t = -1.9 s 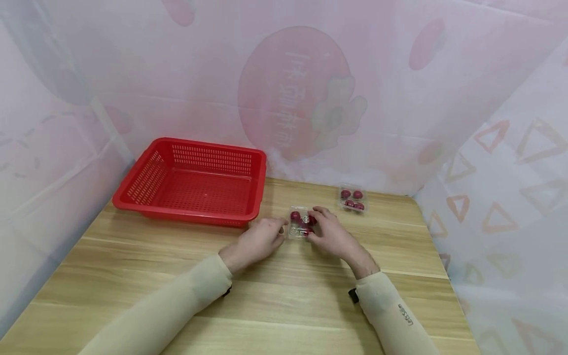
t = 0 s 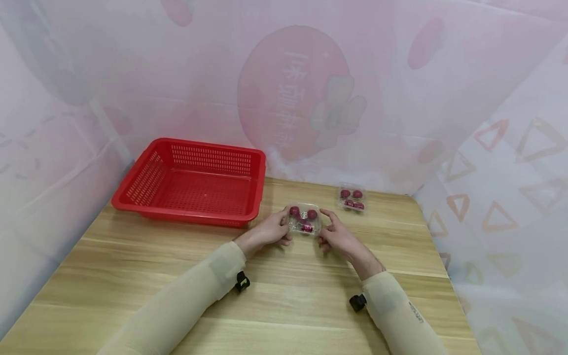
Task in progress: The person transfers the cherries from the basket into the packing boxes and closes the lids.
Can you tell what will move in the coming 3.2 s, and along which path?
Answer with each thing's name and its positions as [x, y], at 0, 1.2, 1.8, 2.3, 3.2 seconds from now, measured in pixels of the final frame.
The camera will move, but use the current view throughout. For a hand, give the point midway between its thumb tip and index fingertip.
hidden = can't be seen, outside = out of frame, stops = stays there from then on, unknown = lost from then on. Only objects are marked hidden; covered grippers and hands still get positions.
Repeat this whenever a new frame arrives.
clear plastic clamshell box of cherries: [304, 220] [306, 218] [306, 218] [308, 218] [346, 220]
left hand: [281, 216] [284, 215] [284, 214] [291, 220] [292, 222]
right hand: [312, 220] [312, 220] [313, 219] [298, 218] [330, 221]

